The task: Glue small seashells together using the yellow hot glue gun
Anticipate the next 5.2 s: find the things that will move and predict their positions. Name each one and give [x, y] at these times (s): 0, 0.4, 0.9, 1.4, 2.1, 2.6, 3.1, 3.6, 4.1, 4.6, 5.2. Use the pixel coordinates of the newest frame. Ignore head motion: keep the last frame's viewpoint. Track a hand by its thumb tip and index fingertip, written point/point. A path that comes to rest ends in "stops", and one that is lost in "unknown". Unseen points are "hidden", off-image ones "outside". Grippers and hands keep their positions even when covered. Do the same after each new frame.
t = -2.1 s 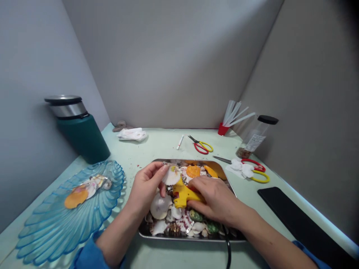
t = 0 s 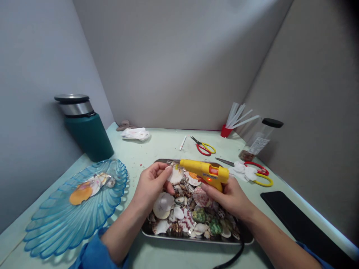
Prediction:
yellow hot glue gun: [206, 171] [206, 173] [205, 174] [206, 172] [206, 172] [204, 175] [202, 177] [205, 176] [205, 175] [207, 175] [208, 174]
white scallop shell with metal clip: [176, 174] [175, 175] [176, 175] [176, 174] [175, 175] [175, 174] [175, 175] [175, 175] [174, 172] [171, 167] [172, 168]
left hand: [174, 167]/[171, 170] [176, 169]/[173, 171] [175, 168]/[172, 170] [175, 168]/[172, 168] [173, 168]/[172, 168] [174, 167]/[173, 169] [174, 167]/[174, 169] [174, 167]/[174, 168] [173, 167]/[172, 166] [167, 164]/[167, 164] [168, 165]/[168, 164]
right hand: [202, 185]/[197, 174] [201, 188]/[196, 178] [201, 189]/[195, 179] [202, 186]/[198, 177] [202, 186]/[197, 177] [201, 188]/[199, 184] [202, 189]/[201, 188] [202, 189]/[204, 190] [203, 189]/[203, 188] [204, 187]/[204, 184] [205, 186]/[206, 188]

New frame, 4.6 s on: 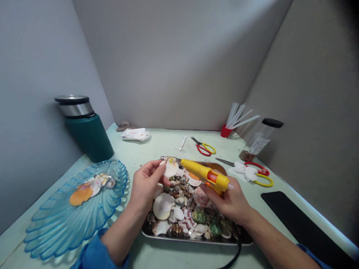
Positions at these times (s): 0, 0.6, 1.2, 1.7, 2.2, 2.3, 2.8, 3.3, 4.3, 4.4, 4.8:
yellow hot glue gun: [206, 175] [208, 174] [206, 175] [203, 178] [206, 175] [206, 174] [207, 171] [206, 174] [201, 176] [200, 178] [189, 196]
white scallop shell with metal clip: [171, 167] [172, 168] [175, 174] [174, 175] [175, 173] [175, 173] [175, 173] [175, 174] [167, 165] [165, 164] [174, 170]
right hand: [204, 187]/[204, 184] [204, 187]/[206, 189] [203, 187]/[207, 189] [202, 191]/[206, 192] [202, 189]/[199, 184] [202, 187]/[197, 179] [203, 184]/[198, 177] [202, 187]/[197, 181] [201, 187]/[198, 180] [200, 189]/[195, 181] [192, 211]/[191, 189]

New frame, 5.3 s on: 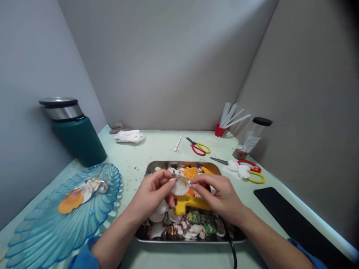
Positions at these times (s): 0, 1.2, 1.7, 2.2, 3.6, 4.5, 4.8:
white scallop shell with metal clip: [181, 185] [185, 189] [185, 188] [185, 187] [185, 187] [186, 189] [184, 197]
left hand: [178, 181]/[174, 181] [179, 181]/[178, 183] [179, 182]/[179, 182] [177, 183]/[180, 183] [176, 186]/[184, 183] [176, 187]/[182, 185] [178, 185]/[179, 184]

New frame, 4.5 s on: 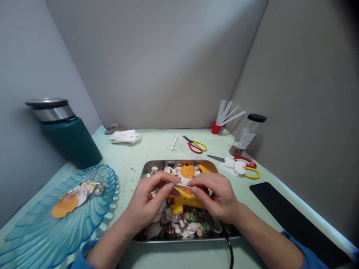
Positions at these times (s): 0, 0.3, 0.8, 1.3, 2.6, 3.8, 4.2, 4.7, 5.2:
white scallop shell with metal clip: [182, 188] [180, 196] [180, 197] [179, 200] [179, 200] [181, 196] [183, 194] [182, 190] [177, 195]
left hand: [172, 186]/[178, 184] [174, 184]/[175, 183] [174, 182]/[176, 184] [173, 184]/[176, 188] [173, 184]/[174, 186] [174, 184]/[173, 184] [176, 187]/[177, 177] [176, 186]/[173, 187] [177, 186]/[177, 192]
right hand: [193, 190]/[189, 188] [193, 189]/[191, 190] [194, 191]/[186, 184] [193, 193]/[185, 187] [193, 191]/[186, 187] [194, 188]/[187, 184] [195, 186]/[189, 181] [194, 185]/[190, 182] [191, 192]/[189, 193]

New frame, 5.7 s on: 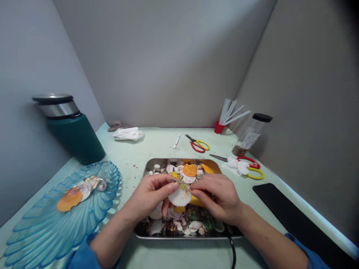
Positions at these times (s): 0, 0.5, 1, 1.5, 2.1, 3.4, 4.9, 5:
yellow hot glue gun: [194, 201] [182, 196] [191, 163] [202, 172] [197, 177] [196, 178] [197, 175] [197, 175]
white scallop shell with metal clip: [180, 194] [169, 177] [165, 174] [168, 175] [167, 175] [164, 172] [166, 175] [166, 175]
left hand: [179, 185]/[179, 193] [169, 169]/[167, 174] [163, 165]/[161, 171] [167, 168]/[164, 175] [167, 169]/[166, 173] [164, 166]/[159, 171] [165, 167]/[162, 173] [165, 167]/[162, 173]
right hand: [195, 193]/[193, 193] [184, 207]/[189, 189] [198, 171]/[195, 177] [196, 187]/[191, 176] [193, 190]/[198, 192] [194, 189]/[192, 185] [192, 189]/[189, 184] [192, 188]/[188, 180]

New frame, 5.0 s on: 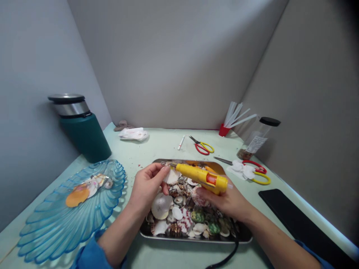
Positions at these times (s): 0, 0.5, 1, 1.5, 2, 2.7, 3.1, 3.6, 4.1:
yellow hot glue gun: [203, 176] [210, 167] [206, 157] [203, 158] [207, 163] [203, 176] [200, 182] [201, 183] [204, 179]
right hand: [198, 190]/[193, 182] [202, 181]/[197, 173] [206, 176]/[201, 175] [203, 185]/[200, 174] [205, 184]/[200, 173] [197, 191]/[193, 181] [199, 192]/[195, 183] [202, 192]/[195, 180] [201, 189]/[198, 181]

